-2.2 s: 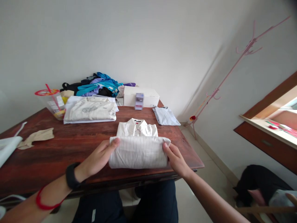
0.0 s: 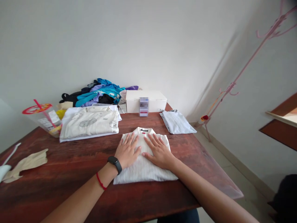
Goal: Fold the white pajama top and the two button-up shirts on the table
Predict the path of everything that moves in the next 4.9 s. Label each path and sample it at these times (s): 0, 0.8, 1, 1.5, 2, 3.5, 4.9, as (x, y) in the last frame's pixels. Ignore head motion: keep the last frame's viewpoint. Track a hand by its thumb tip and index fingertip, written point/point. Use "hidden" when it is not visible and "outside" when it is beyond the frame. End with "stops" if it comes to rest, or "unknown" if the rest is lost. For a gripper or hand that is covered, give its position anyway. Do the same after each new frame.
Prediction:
white striped button-up shirt: (144, 157) (143, 159) (143, 158) (144, 154) (145, 154) (94, 120) (94, 120)
left hand: (140, 147)/(139, 137) (140, 150)/(144, 137) (142, 157)/(146, 141) (143, 160)/(145, 142) (124, 151)/(120, 140) (75, 119)/(65, 109) (138, 159)/(144, 146)

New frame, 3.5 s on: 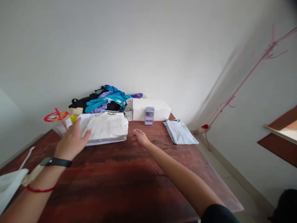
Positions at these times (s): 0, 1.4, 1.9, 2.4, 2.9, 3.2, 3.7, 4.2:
left hand: (92, 127)/(82, 117) (146, 167)/(152, 155) (146, 167)/(152, 156) (147, 168)/(154, 162) (149, 168)/(156, 165) stops
right hand: (134, 129)/(133, 130) (153, 155)/(151, 156) (154, 156)/(155, 155) (154, 161)/(157, 161) (154, 159)/(157, 163) stops

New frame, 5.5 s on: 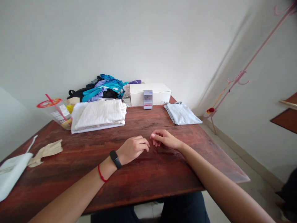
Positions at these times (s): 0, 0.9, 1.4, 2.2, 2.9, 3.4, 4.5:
light blue button-up shirt: (182, 114) (182, 114) (181, 114) (154, 143) (154, 138) (155, 144) (149, 153)
left hand: (147, 147)/(148, 153) (145, 145)/(148, 151) (146, 147)/(148, 150) (147, 144)/(150, 144) (141, 137)/(139, 128) (137, 136)/(140, 129) (134, 129)/(138, 127)
right hand: (151, 135)/(153, 141) (157, 128)/(158, 129) (175, 122)/(177, 119) (163, 158)/(166, 162) (162, 128)/(161, 124) (160, 128)/(162, 133) (158, 130)/(158, 140)

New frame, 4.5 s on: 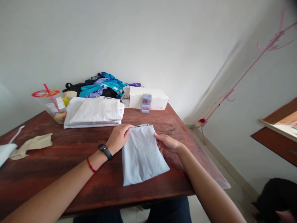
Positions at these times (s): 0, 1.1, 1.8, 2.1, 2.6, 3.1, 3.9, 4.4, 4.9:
light blue button-up shirt: (143, 154) (146, 154) (149, 173) (149, 169) (146, 169) (145, 169) (144, 169) (143, 170) (137, 167)
left hand: (130, 130)/(134, 128) (131, 125)/(136, 130) (125, 120)/(134, 131) (140, 136)/(141, 142) (142, 150)/(144, 144) (142, 154)/(145, 143) (141, 150)/(139, 148) (137, 135)/(137, 136) unknown
right hand: (154, 133)/(153, 143) (154, 133)/(156, 136) (156, 129)/(153, 134) (151, 133)/(151, 136) (150, 136)/(152, 137) (151, 141)/(146, 139) (148, 147)/(143, 141) (147, 146)/(145, 134) (145, 150)/(143, 134)

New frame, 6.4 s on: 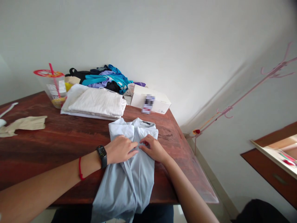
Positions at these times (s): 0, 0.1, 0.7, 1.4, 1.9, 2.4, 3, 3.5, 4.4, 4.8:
light blue button-up shirt: (130, 167) (130, 167) (130, 167) (130, 168) (129, 167) (130, 168) (130, 168) (132, 166) (141, 159) (140, 158)
left hand: (138, 151)/(133, 149) (138, 151)/(133, 150) (137, 151)/(130, 153) (134, 149)/(130, 154) (134, 149)/(129, 154) (134, 149)/(130, 154) (135, 149)/(131, 150) (128, 149)/(124, 142) (114, 125)/(107, 125) (134, 153)/(138, 145)
right hand: (140, 147)/(140, 144) (140, 146)/(141, 146) (141, 146)/(142, 147) (135, 157)/(134, 153) (136, 154)/(135, 153) (136, 154)/(135, 153) (137, 152)/(136, 153) (150, 138)/(151, 141) (167, 128)/(167, 133) (140, 151)/(138, 142)

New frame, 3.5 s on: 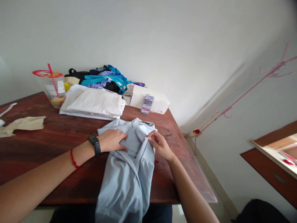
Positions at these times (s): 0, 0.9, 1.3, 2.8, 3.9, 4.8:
light blue button-up shirt: (130, 166) (140, 159) (138, 158) (131, 163) (137, 175) (135, 174)
left hand: (127, 149)/(123, 142) (113, 125)/(106, 125) (132, 153)/(136, 145) outside/(6, 175) (119, 203)/(130, 195) (132, 201)/(140, 201)
right hand: (148, 138)/(149, 141) (165, 127)/(165, 133) (138, 151)/(136, 142) (126, 159)/(126, 148) (200, 164)/(197, 161) (153, 178)/(158, 190)

